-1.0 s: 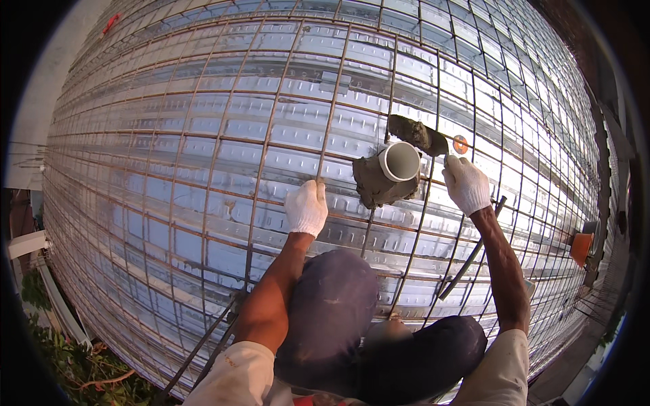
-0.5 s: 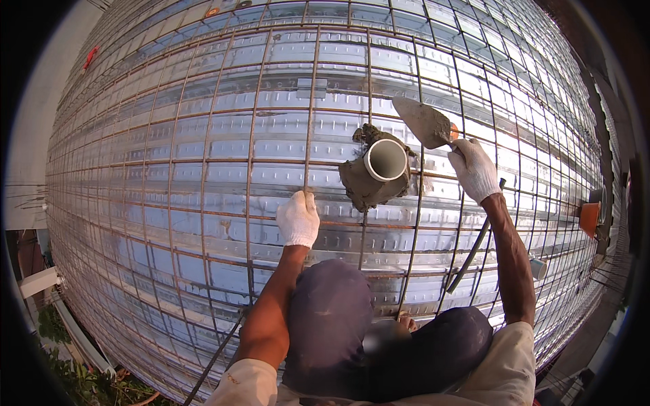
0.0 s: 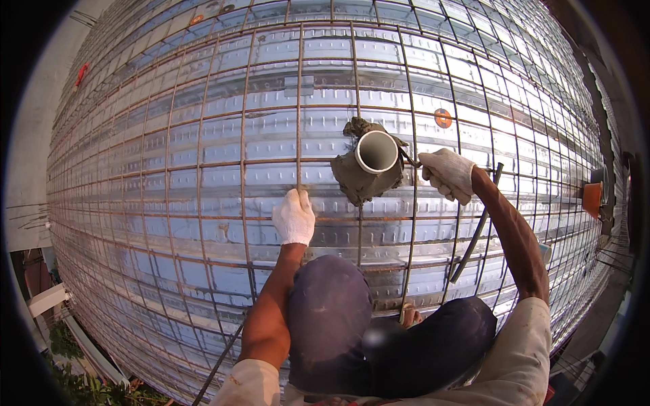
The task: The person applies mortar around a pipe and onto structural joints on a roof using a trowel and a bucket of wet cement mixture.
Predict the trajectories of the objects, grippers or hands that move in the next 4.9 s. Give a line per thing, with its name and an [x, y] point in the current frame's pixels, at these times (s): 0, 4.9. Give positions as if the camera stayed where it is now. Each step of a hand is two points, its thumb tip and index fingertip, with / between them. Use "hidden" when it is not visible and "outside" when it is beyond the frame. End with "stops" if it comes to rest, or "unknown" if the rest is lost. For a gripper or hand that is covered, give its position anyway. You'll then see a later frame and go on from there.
pointed steel trowel with wooden handle: [409, 160] [449, 387]
right hand: [423, 159]/[432, 180] [449, 394]/[442, 395]

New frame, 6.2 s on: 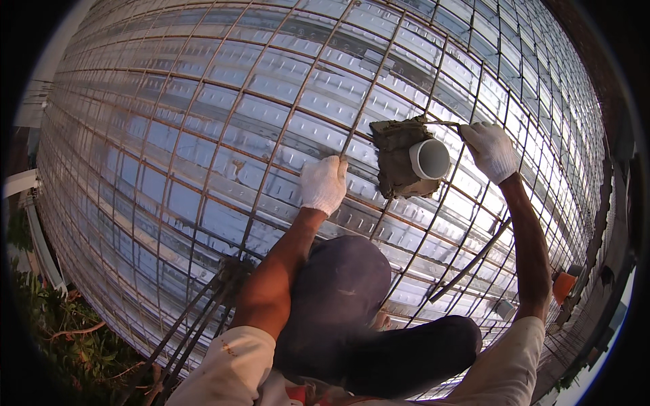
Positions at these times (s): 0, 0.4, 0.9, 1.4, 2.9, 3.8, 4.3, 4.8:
pointed steel trowel with wooden handle: [435, 123] [447, 113] [449, 116] [383, 161] [492, 165] [474, 162] [438, 381] [394, 389]
left hand: [345, 162]/[337, 168] [346, 161]/[337, 166] [343, 162]/[335, 168] [345, 157]/[336, 164] [343, 155]/[334, 160] [341, 161]/[333, 166] [331, 144]/[317, 138] [327, 132]/[315, 126]
right hand: [469, 141]/[464, 136] [474, 136]/[472, 129] [453, 155]/[453, 159] [367, 187]/[370, 189] [509, 184]/[514, 187] [488, 170]/[494, 182] [425, 396]/[426, 396] [381, 401]/[384, 401]

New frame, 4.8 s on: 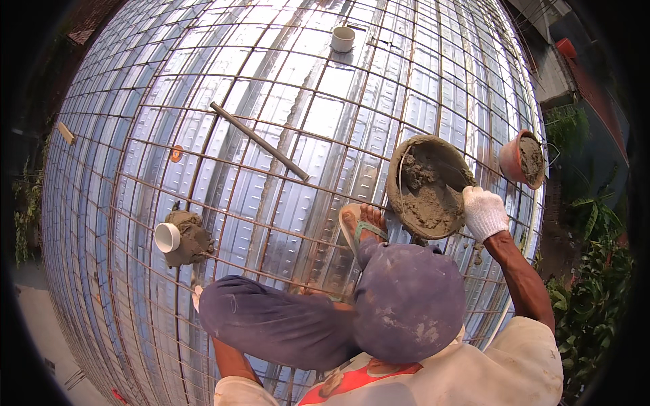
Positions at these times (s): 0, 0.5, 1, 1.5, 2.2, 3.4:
pointed steel trowel with wooden handle: [457, 185] [457, 198] [419, 166] [429, 190] [478, 183] [450, 22]
gray mortar-coated bucket: [431, 188] [431, 188] [429, 176] [434, 179] [464, 189] [428, 36]
left hand: [194, 286]/[197, 290] [195, 285]/[197, 289] [196, 292]/[199, 297] [232, 352]/[241, 352] [213, 383]/[225, 384] [367, 292]/[353, 320]
right hand: [474, 203]/[476, 198] [468, 215]/[475, 209] [425, 205]/[426, 196] [441, 220]/[447, 221] [479, 212]/[483, 217] [444, 23]/[444, 30]

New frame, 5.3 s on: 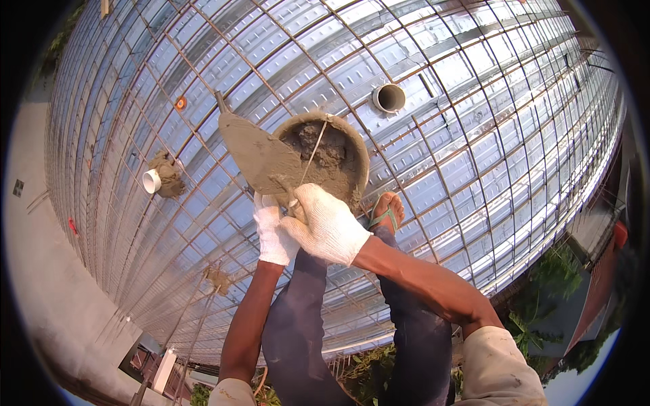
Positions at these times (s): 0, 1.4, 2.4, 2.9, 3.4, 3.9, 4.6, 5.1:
pointed steel trowel with wooden handle: [272, 171] [377, 153] [371, 176] [432, 108] [421, 125] [414, 124] [402, 155] [354, 147]
gray mortar-coated bucket: [319, 162] [341, 165] [318, 153] [316, 149] [320, 150] [323, 152] [328, 163] [344, 169]
left hand: [299, 208]/[271, 185] [300, 139]/[301, 138] [259, 147]/[265, 138] [256, 145]/[263, 136] [259, 146]/[265, 136] [262, 145]/[270, 139] [274, 150]/[280, 145] [311, 144]/[311, 144]
right hand: [292, 219]/[302, 206] [387, 175]/[399, 171] [386, 199]/[389, 189] [420, 133]/[426, 132] [425, 137]/[417, 146] [418, 135]/[418, 144] [417, 180]/[423, 173] [374, 157]/[373, 150]

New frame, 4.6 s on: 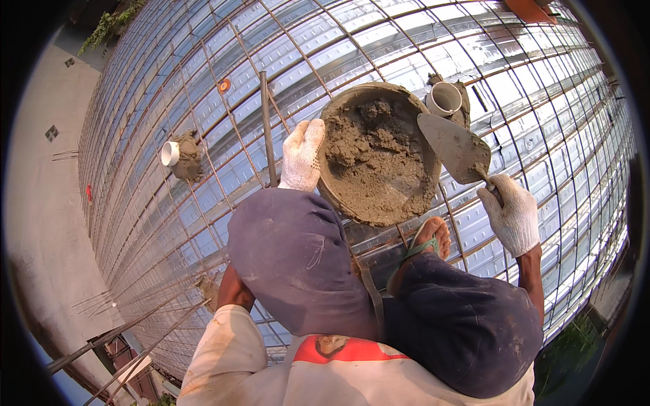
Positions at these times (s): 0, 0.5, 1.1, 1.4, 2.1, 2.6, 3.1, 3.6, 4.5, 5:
pointed steel trowel with wooden handle: [466, 159] [414, 137] [406, 192] [395, 187] [448, 136] [466, 139] [473, 130] [490, 139] [390, 197] [384, 162]
gray mortar-coated bucket: [378, 155] [399, 156] [396, 159] [386, 155] [331, 159] [326, 158] [324, 157] [340, 154] [364, 153] [341, 153]
left hand: [316, 122]/[324, 125] [364, 112]/[363, 121] [360, 122]/[358, 131] [322, 127]/[331, 132] [257, 150]/[271, 144] [258, 149]/[272, 143] [257, 149]/[272, 142] [268, 140]/[278, 137] [328, 106]/[328, 120] [267, 137]/[277, 134]
right hand: [483, 193]/[489, 185] [436, 152]/[435, 142] [406, 211]/[418, 207] [412, 217]/[421, 208] [476, 147]/[475, 169] [482, 164]/[488, 159] [501, 144]/[499, 139] [510, 167]/[514, 162] [407, 215]/[408, 201] [404, 193]/[414, 183]

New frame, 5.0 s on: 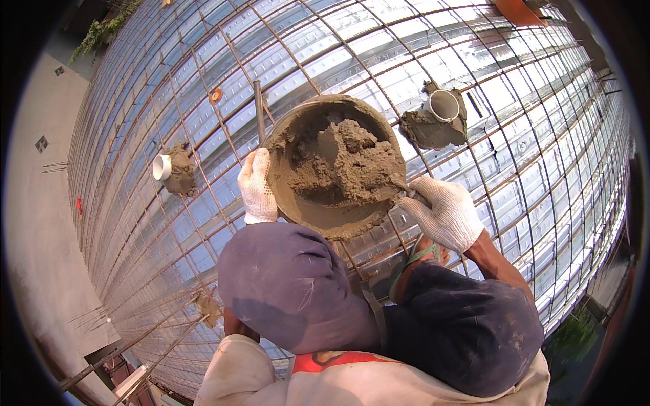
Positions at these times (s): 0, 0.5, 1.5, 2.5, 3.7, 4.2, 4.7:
pointed steel trowel with wooden handle: [381, 175] [389, 111] [432, 143] [389, 167] [489, 58] [466, 97] [476, 107]
gray mortar-coated bucket: [335, 166] [321, 170] [328, 167] [358, 166] [311, 179] stops
left hand: [258, 153]/[269, 148] [250, 162]/[261, 155] [256, 160]/[265, 153] [315, 127]/[315, 140] [243, 165]/[255, 161] stops
right hand: [403, 205]/[412, 194] [406, 134]/[401, 150] [451, 155]/[441, 164] [414, 193]/[418, 180] [508, 88]/[506, 77] [494, 125]/[493, 112] [498, 106]/[499, 125]

